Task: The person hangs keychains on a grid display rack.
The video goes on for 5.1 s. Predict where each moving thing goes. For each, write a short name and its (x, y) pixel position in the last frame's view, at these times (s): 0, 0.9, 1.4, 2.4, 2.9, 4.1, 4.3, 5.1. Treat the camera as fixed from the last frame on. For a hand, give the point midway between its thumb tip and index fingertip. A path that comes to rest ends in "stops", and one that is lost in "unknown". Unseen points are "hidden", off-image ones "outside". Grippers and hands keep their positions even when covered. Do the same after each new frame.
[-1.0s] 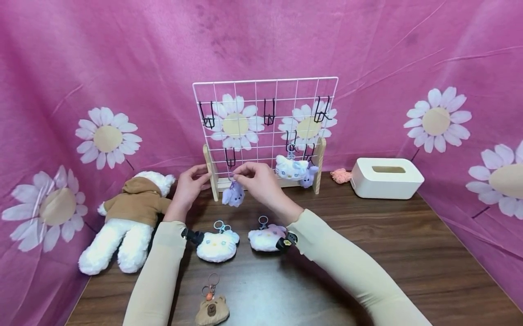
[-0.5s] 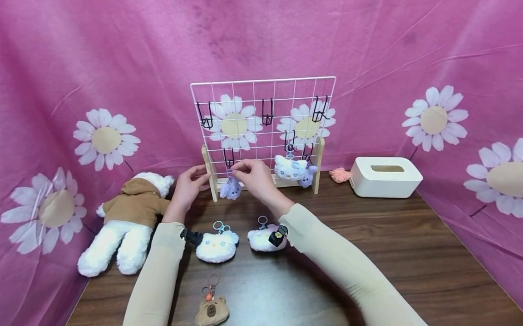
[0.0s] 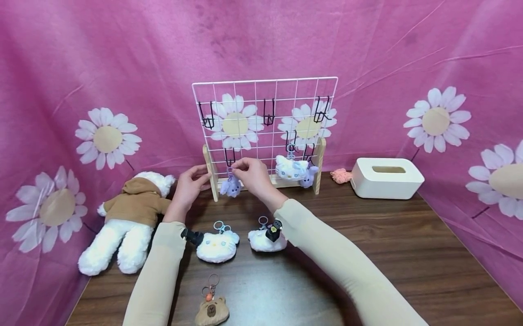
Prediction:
right hand: (237, 169) (239, 162) (238, 161) (254, 187) (266, 218) (266, 221) (266, 220) (273, 212)

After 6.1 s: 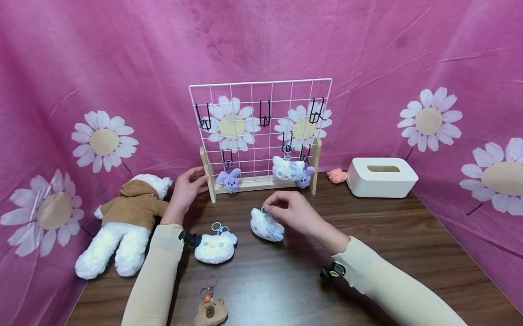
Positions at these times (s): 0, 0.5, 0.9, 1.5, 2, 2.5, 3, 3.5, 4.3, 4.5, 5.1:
white plush Hello Kitty keychain: (266, 225) (272, 227) (280, 218) (297, 195) (310, 175) (319, 160) (323, 152) (321, 150) (309, 142) stops
right hand: (269, 210) (274, 208) (286, 195) (307, 167) (322, 145) (332, 126) (337, 118) (335, 120) (328, 116) stops

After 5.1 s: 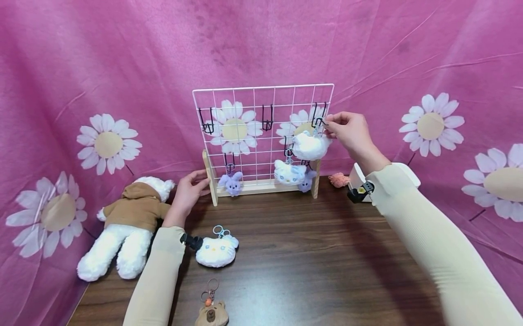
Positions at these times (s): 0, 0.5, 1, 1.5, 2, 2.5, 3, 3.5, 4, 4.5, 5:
right hand: (331, 120) (326, 144) (304, 178) (281, 206) (262, 236) (235, 269) (220, 286) (216, 286) (216, 287) (221, 293) (218, 289)

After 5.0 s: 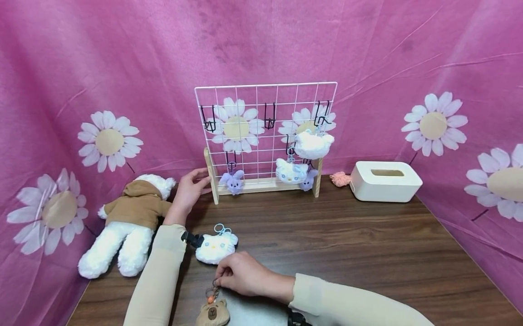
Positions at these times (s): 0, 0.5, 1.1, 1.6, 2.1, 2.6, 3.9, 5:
brown plush capybara keychain: (212, 314) (213, 313) (215, 307) (223, 292) (234, 270) (238, 256) (268, 162) (267, 145)
right hand: (220, 287) (218, 288) (220, 283) (225, 273) (232, 258) (239, 240) (275, 133) (280, 124)

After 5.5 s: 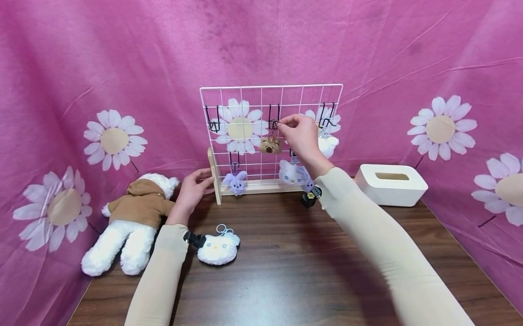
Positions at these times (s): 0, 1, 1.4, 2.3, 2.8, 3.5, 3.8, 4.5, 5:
right hand: (284, 122) (281, 141) (267, 158) (230, 202) (225, 223) (223, 229) (225, 230) (225, 228) (225, 223)

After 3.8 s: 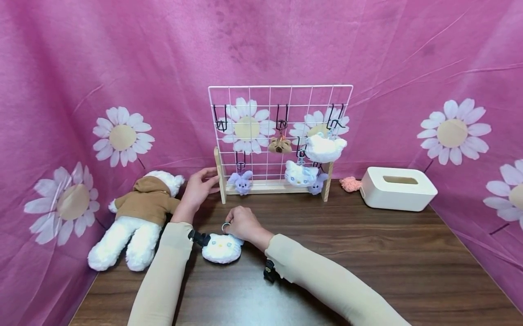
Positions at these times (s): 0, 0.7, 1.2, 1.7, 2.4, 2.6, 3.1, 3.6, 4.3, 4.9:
white plush Hello Kitty keychain: (221, 248) (222, 248) (222, 247) (225, 246) (231, 236) (233, 229) (228, 221) (219, 201) (221, 170) (221, 159)
right hand: (229, 229) (230, 227) (230, 222) (233, 220) (231, 214) (231, 211) (226, 198) (219, 174) (219, 138) (220, 126)

